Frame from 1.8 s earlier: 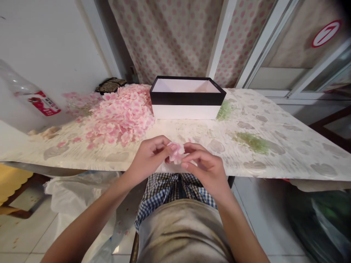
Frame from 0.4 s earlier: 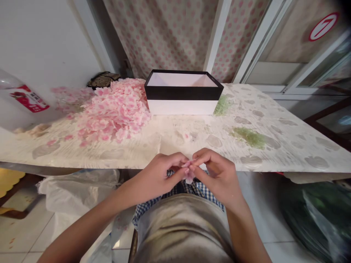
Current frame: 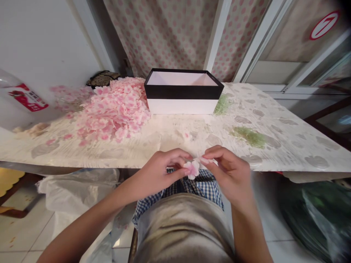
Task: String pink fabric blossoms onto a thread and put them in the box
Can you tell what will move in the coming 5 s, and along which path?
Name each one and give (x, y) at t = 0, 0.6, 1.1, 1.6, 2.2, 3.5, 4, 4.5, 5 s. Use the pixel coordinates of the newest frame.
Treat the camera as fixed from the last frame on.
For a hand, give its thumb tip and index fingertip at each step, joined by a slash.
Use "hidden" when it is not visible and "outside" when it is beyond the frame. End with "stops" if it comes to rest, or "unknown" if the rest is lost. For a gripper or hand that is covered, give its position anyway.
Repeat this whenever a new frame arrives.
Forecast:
pink fabric blossom: (192, 169) (194, 171) (198, 176) (216, 167) (210, 170) (229, 187) (227, 196) (215, 198) (216, 203)
thin stem with pink blossom: (187, 135) (187, 135) (187, 135) (187, 135) hidden (204, 169) (201, 171) hidden hidden
left hand: (191, 171)/(193, 163) (192, 172)/(195, 170) (189, 181)/(194, 184) (184, 145)/(186, 146) (184, 138)/(186, 143) (204, 180)/(202, 178) (203, 183)/(209, 190) (208, 188)/(209, 195) (209, 194)/(212, 203)
right hand: (204, 162)/(205, 162) (197, 177)/(196, 178) (200, 174)/(198, 172) (215, 168)/(214, 168) (208, 168)/(207, 170) (230, 189)/(230, 185) (222, 196)/(227, 193) (214, 192)/(212, 199) (213, 196)/(214, 207)

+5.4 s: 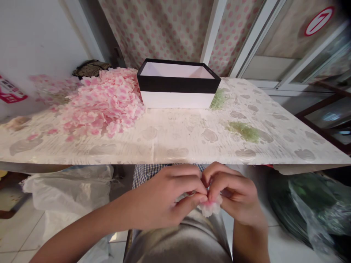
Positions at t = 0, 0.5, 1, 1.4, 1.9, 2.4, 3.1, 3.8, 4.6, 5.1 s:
pink fabric blossom: (210, 205) (221, 180) (168, 146) (171, 133) (172, 126) (172, 129) stops
thin stem with pink blossom: hidden (205, 161) (163, 149) (167, 136) (170, 128) (171, 131) stops
pink fabric blossom: hidden hidden hidden hidden hidden hidden (106, 110) (174, 148) (185, 164) (199, 176)
left hand: (205, 195)/(206, 207) (204, 183)/(210, 179) (157, 139)/(153, 150) (140, 120)/(142, 118) (161, 129)/(164, 130) (153, 128)/(160, 124) (118, 107)/(117, 109) (175, 144)/(174, 136) (181, 161)/(194, 152) (183, 157)/(184, 140)
right hand: (205, 193)/(207, 206) (220, 180)/(224, 179) (194, 133)/(190, 132) (176, 131)/(171, 133) (175, 134)/(170, 134) (196, 132)/(194, 132) (195, 133)/(195, 131) (184, 152)/(182, 153) (186, 157)/(189, 156) (197, 172)/(200, 175)

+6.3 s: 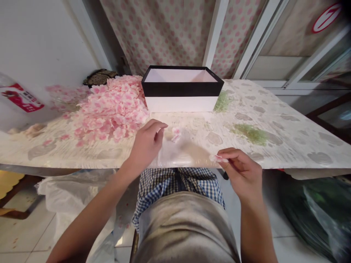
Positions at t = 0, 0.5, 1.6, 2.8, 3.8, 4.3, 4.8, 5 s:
pink fabric blossom: (176, 134) (185, 149) (186, 219) (197, 185) (185, 68) hidden hidden hidden
thin stem with pink blossom: (174, 137) (179, 144) (177, 220) (189, 176) (192, 54) hidden hidden hidden
pink fabric blossom: (220, 159) (213, 170) (212, 200) (211, 168) (177, 44) hidden hidden hidden
left hand: (165, 132)/(171, 131) (179, 141)/(177, 146) (202, 198)/(195, 211) (194, 172)/(204, 173) (178, 73)/(184, 78) (161, 97)/(167, 96) (145, 127)/(150, 126) (125, 120)/(131, 115)
right hand: (217, 160)/(219, 160) (212, 169)/(213, 169) (213, 200)/(211, 201) (211, 167)/(213, 168) (216, 162)/(209, 155) (203, 143)/(200, 141) (198, 143)/(192, 146) (199, 145)/(190, 143)

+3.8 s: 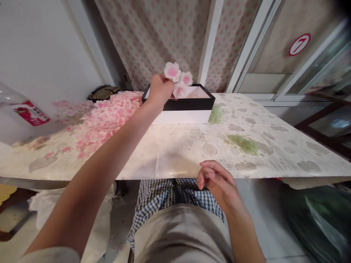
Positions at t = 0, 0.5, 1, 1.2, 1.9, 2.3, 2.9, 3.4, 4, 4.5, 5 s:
pink fabric blossom: hidden hidden hidden hidden (146, 138) (175, 152) (178, 203) (183, 204) (192, 208) (192, 210) (191, 201)
left hand: (174, 93)/(179, 97) (159, 113)/(164, 112) (144, 140)/(149, 139) (126, 133)/(131, 128) (151, 138)/(150, 135) (178, 153)/(175, 152) (197, 190)/(189, 195) (196, 194)/(192, 198) (197, 199)/(191, 201) (196, 202)/(191, 202) (198, 195)/(195, 198)
right hand: (209, 172)/(203, 165) (198, 154)/(195, 152) (194, 154)/(188, 157) (195, 155)/(187, 154) (195, 148)/(196, 149) (193, 154)/(194, 154) (196, 194)/(194, 202) (200, 201)/(199, 212) (201, 205)/(201, 224) (200, 207)/(200, 225) (201, 201)/(195, 206)

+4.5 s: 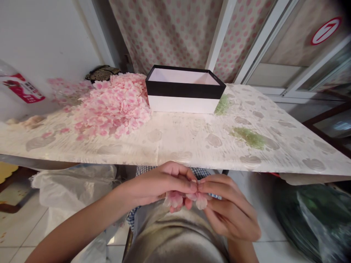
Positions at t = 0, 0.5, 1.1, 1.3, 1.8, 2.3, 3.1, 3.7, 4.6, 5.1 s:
pink fabric blossom: (196, 197) (195, 188) (194, 177) (195, 173) (196, 173) (199, 174) (212, 161) (210, 161) (202, 184) (203, 187)
thin pale green stem: hidden hidden hidden hidden hidden hidden hidden hidden (198, 170) (195, 176)
left hand: (201, 190)/(196, 189) (204, 183)/(199, 186) (194, 167)/(191, 151) (196, 169)/(191, 148) (198, 174)/(193, 153) (189, 166)/(195, 163) (183, 122)/(181, 122) (182, 117)/(182, 120) (205, 174)/(199, 166) (209, 183)/(199, 173)
right hand: (204, 195)/(204, 212) (204, 189)/(200, 193) (189, 185)/(193, 186) (192, 181)/(195, 183) (196, 179)/(199, 185) (198, 174)/(201, 175) (209, 162)/(213, 162) (208, 162)/(211, 162) (204, 179)/(203, 186) (204, 186)/(209, 195)

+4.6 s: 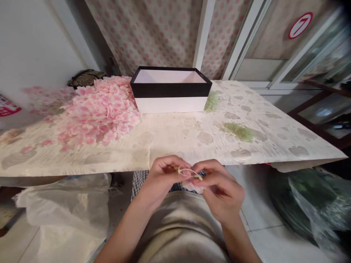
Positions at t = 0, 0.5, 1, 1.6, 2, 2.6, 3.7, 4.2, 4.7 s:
pink fabric blossom: (193, 185) (194, 188) (196, 192) (194, 178) (198, 175) (178, 152) (156, 157) stops
thin pale green stem: (188, 172) (185, 178) (186, 184) (186, 170) (187, 163) (167, 149) (148, 154) stops
left hand: (195, 174)/(189, 167) (199, 183)/(189, 175) (201, 188)/(193, 182) (191, 174)/(185, 154) (181, 168)/(187, 166) (164, 152)/(167, 151) (121, 141)/(124, 137) (111, 139)/(108, 132) (113, 134)/(107, 131)
right hand: (195, 179)/(193, 187) (196, 187)/(199, 195) (202, 189)/(199, 196) (195, 181)/(195, 167) (194, 176)/(195, 161) (190, 146)/(189, 138) (165, 133)/(161, 136) (186, 134)/(186, 133) (187, 135)/(188, 135)

